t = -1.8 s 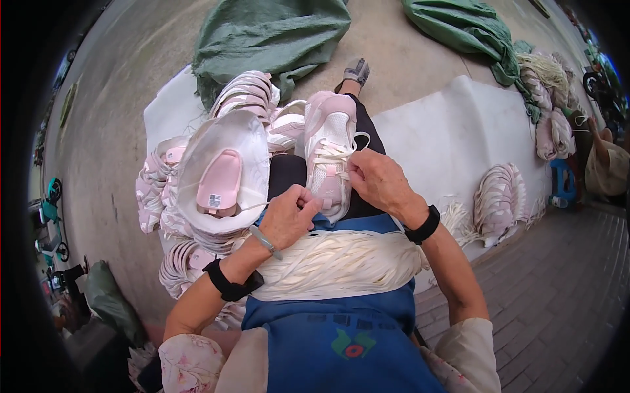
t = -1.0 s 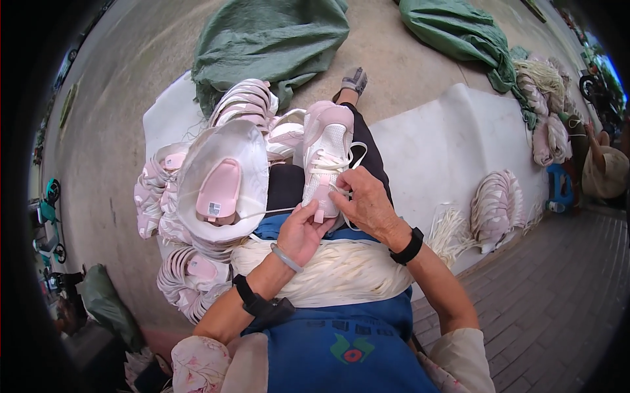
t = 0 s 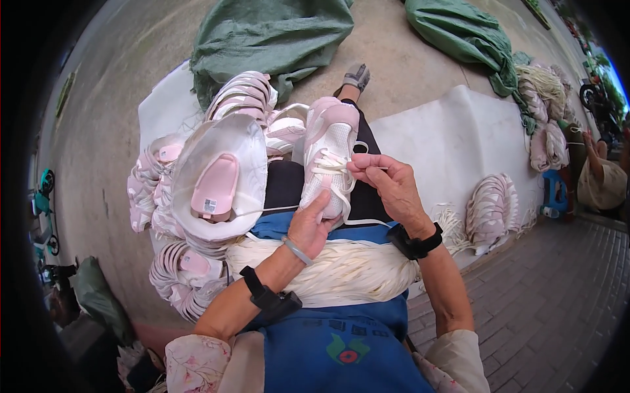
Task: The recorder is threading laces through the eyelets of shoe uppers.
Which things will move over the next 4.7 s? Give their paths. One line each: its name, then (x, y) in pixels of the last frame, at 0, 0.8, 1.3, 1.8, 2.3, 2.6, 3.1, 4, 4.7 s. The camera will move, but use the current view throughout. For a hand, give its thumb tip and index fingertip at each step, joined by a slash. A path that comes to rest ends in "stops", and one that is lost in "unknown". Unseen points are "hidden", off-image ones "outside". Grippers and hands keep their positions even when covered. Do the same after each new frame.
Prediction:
pink and white shoe upper: (330, 157) (329, 158) (330, 158) (330, 156) (331, 156) (330, 156) (330, 152) (344, 145) (325, 135)
white shoelace: (338, 167) (333, 168) (333, 170) (330, 166) (331, 165) (329, 166) (326, 164) (339, 157) (337, 145)
left hand: (325, 192)/(330, 184) (318, 183)/(332, 178) (319, 184)/(331, 180) (319, 177)/(329, 176) (320, 178)/(329, 178) (318, 178)/(328, 178) (319, 183)/(329, 179) (336, 188)/(344, 180) (311, 182)/(324, 180)
right hand: (367, 168)/(357, 159) (351, 181)/(346, 177) (345, 186)/(343, 178) (345, 183)/(344, 175) (341, 183)/(341, 176) (343, 187)/(338, 178) (342, 186)/(337, 172) (344, 181)/(348, 180) (302, 165)/(309, 160)

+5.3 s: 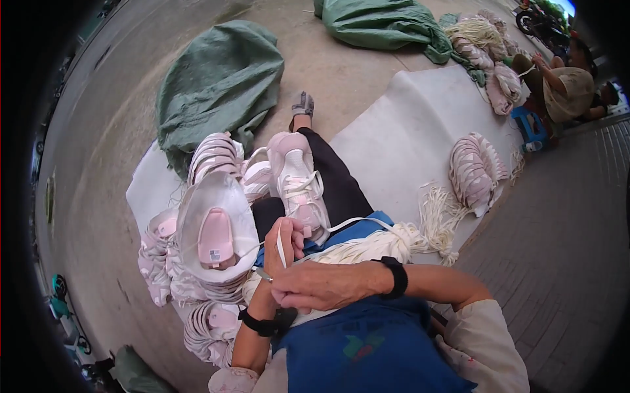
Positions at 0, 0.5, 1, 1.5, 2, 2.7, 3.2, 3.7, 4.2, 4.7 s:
pink and white shoe upper: (298, 187) (289, 190) stops
white shoelace: (295, 208) (281, 214) (287, 208) (287, 208) (295, 203) (298, 200) (296, 202) (297, 205) (289, 207) (295, 203)
left hand: (285, 219)/(300, 230) (257, 215)/(275, 222) (218, 207)/(229, 229) (127, 261)/(140, 264) (268, 213)/(273, 212) (272, 206)/(264, 210) (305, 228)/(309, 236) (291, 223)/(301, 233) (126, 245)/(137, 241) (222, 226)/(238, 224)
right hand: (286, 304)/(292, 300) (293, 259)/(297, 251) (318, 214)/(321, 210) (333, 209)/(335, 206) (342, 175)/(330, 177) (324, 202)/(326, 198) (312, 210)/(323, 203) (324, 206)/(329, 203) (372, 133)/(344, 150) (371, 195)/(366, 193)

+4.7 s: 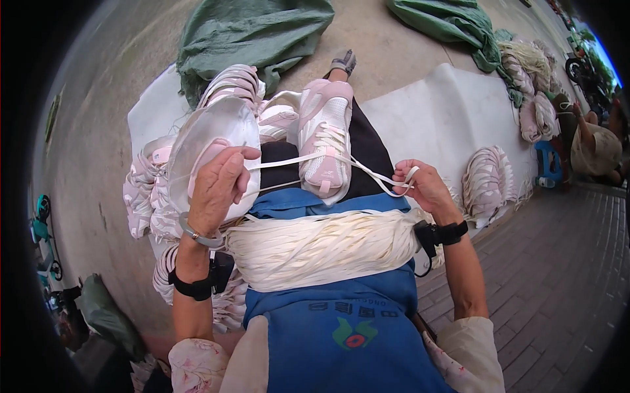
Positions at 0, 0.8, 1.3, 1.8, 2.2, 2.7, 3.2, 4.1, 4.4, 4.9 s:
left hand: (238, 155)/(257, 157) (292, 150)/(288, 154) (301, 146)/(301, 153) (306, 149)/(303, 151) (304, 161)/(299, 150) (307, 169)/(299, 147) (301, 166)/(302, 157) (304, 156)/(311, 147) (306, 159)/(312, 152) (318, 154)/(320, 149)
right hand: (404, 170)/(398, 167) (360, 176)/(356, 164) (364, 163)/(367, 164) (341, 150)/(343, 149) (355, 160)/(357, 162) (355, 159)/(357, 163) (348, 164)/(351, 164) (332, 175)/(350, 163) (341, 175)/(353, 165) (345, 172)/(355, 169)

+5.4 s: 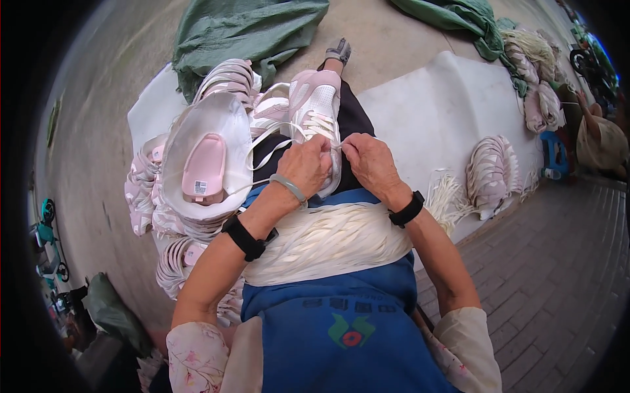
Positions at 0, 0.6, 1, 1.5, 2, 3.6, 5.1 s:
pink and white shoe upper: (316, 128) (315, 127) (313, 126) (313, 127) (313, 132) (310, 130) (304, 109)
white shoelace: (318, 132) (317, 130) (316, 131) (316, 133) (315, 137) (317, 149) (310, 117)
left hand: (323, 155)/(322, 146) (325, 155)/(325, 150) (324, 155)/(323, 150) (329, 155)/(323, 152) (293, 166)/(290, 168) (283, 143)/(280, 140) (280, 127)/(297, 128)
right hand: (346, 144)/(351, 147) (341, 151)/(345, 154) (330, 173)/(341, 159) (337, 164)/(344, 149) (335, 169)/(343, 159) (328, 208)/(326, 211) (318, 147)/(326, 142)

